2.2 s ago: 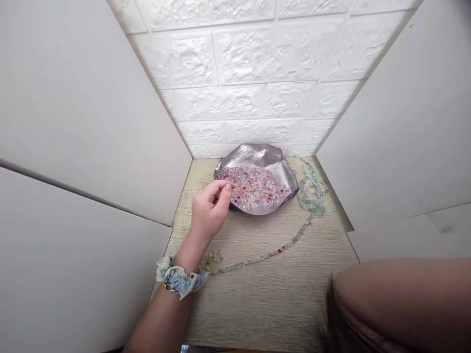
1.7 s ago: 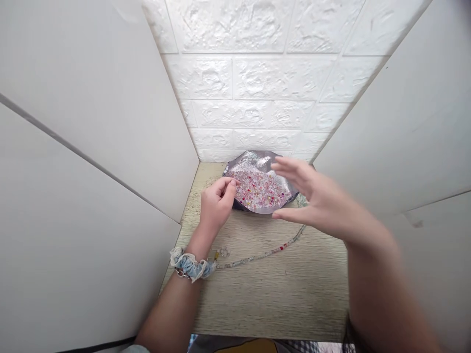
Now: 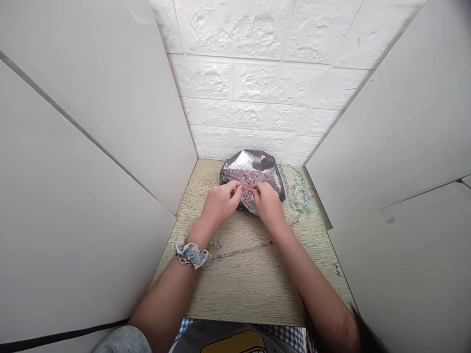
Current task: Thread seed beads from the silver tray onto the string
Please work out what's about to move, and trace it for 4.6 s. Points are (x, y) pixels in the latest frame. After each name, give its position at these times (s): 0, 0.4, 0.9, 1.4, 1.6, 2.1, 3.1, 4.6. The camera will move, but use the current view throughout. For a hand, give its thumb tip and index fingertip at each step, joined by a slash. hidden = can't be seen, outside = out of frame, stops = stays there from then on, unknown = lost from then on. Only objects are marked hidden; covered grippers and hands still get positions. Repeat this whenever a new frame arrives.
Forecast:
left hand: (242, 188)/(243, 192) (249, 193)/(250, 193) (249, 194)/(251, 194) (250, 195)/(251, 198) (250, 194)/(253, 198) (252, 193)/(256, 196) (251, 194)/(253, 199) (256, 190)/(252, 201)

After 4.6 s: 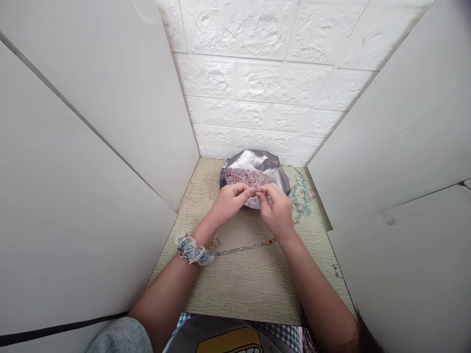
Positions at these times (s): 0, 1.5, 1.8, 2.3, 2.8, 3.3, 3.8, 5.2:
string of seed beads: (271, 240) (269, 215) (257, 210) (258, 210) (257, 210) (257, 214) (255, 214) (257, 210)
left hand: (256, 189)/(252, 200) (227, 175)/(224, 187) (241, 179)/(245, 176) (259, 191)/(260, 194) (249, 188)/(249, 194) (237, 181)/(239, 188) (242, 184)/(238, 190) (243, 179)/(242, 188)
right hand: (260, 193)/(256, 197) (299, 180)/(294, 182) (263, 191)/(259, 194) (262, 192)/(257, 194) (261, 188)/(255, 188) (258, 195)/(256, 200) (255, 196)/(254, 200) (274, 180)/(272, 191)

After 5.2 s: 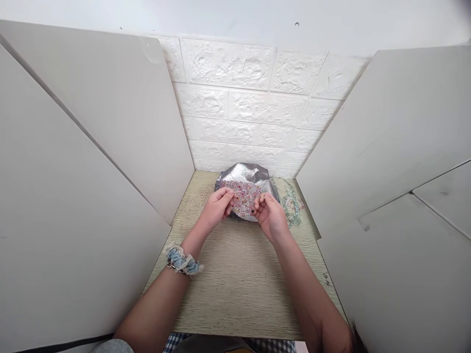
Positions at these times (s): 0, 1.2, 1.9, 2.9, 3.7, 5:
left hand: (235, 191)/(235, 200) (228, 187)/(229, 191) (246, 201)/(248, 205) (245, 202)/(247, 208) (246, 199)/(248, 206) (235, 192)/(238, 197)
right hand: (264, 192)/(263, 202) (247, 199)/(246, 210) (250, 200)/(248, 199) (246, 204)/(245, 202) (246, 206)/(243, 209) (245, 213)/(240, 214)

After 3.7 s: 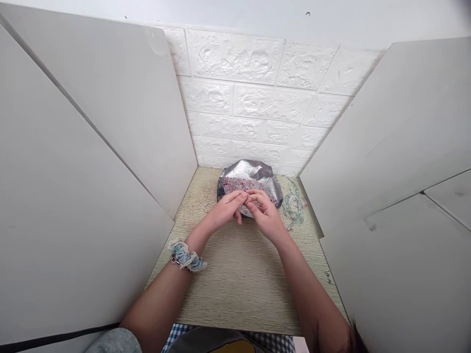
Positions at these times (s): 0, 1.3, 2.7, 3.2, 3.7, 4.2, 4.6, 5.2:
string of seed beads: (252, 219) (247, 223) (264, 225) stops
left hand: (249, 196)/(252, 204) (239, 189)/(241, 194) (247, 201)/(248, 206) (247, 202)/(249, 209) stops
right hand: (249, 203)/(246, 206) (248, 210)/(243, 211) (257, 197)/(258, 196) (254, 200)/(254, 197) stops

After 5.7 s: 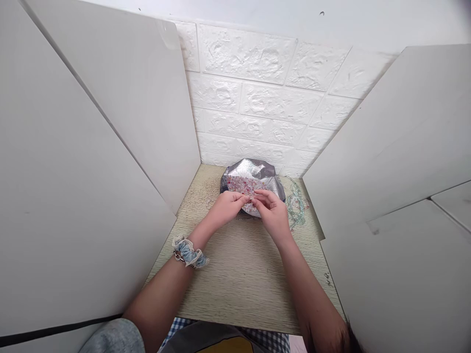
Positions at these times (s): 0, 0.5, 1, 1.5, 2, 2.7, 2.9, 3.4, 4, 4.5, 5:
string of seed beads: (261, 220) (259, 219) (260, 220) (265, 223) (265, 224) (265, 225) (265, 224) (265, 225) (252, 218) (252, 217) (239, 219)
left hand: (251, 197)/(242, 211) (251, 196)/(246, 210) (250, 195)/(247, 208) (250, 195)/(246, 208) (224, 182)/(220, 195) (223, 199)/(224, 207) (222, 203)/(226, 207) (226, 184)/(222, 198) (233, 182)/(239, 178) (253, 200)/(252, 204) (233, 183)/(233, 188)
right hand: (254, 201)/(254, 192) (252, 203)/(252, 189) (255, 202)/(249, 201) (280, 191)/(279, 194) (307, 189)/(306, 192) (299, 190)/(296, 192) (295, 189)/(293, 192) (300, 192)/(297, 193) (253, 206)/(249, 205) (255, 203)/(251, 205) (242, 216)/(244, 221)

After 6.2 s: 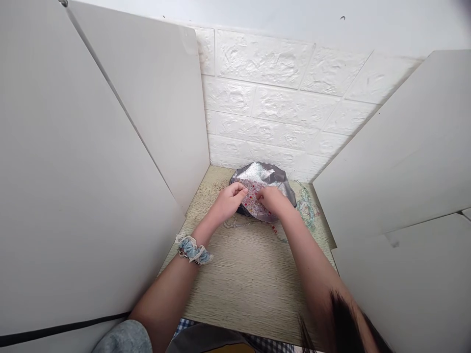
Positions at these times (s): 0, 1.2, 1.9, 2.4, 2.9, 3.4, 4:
string of seed beads: (273, 227) (259, 223) (258, 223) (260, 224) (265, 224) stops
left hand: (249, 191)/(245, 197) (260, 200)/(257, 207) (261, 203)/(260, 209) (261, 201)/(258, 210) (262, 204)/(258, 213) (261, 205)/(261, 210) (253, 190)/(253, 195)
right hand: (262, 200)/(260, 204) (263, 197)/(262, 197) (263, 200)/(260, 199) (262, 201)/(259, 198) (263, 202)/(258, 204) (269, 197)/(263, 199) (264, 216)/(263, 220)

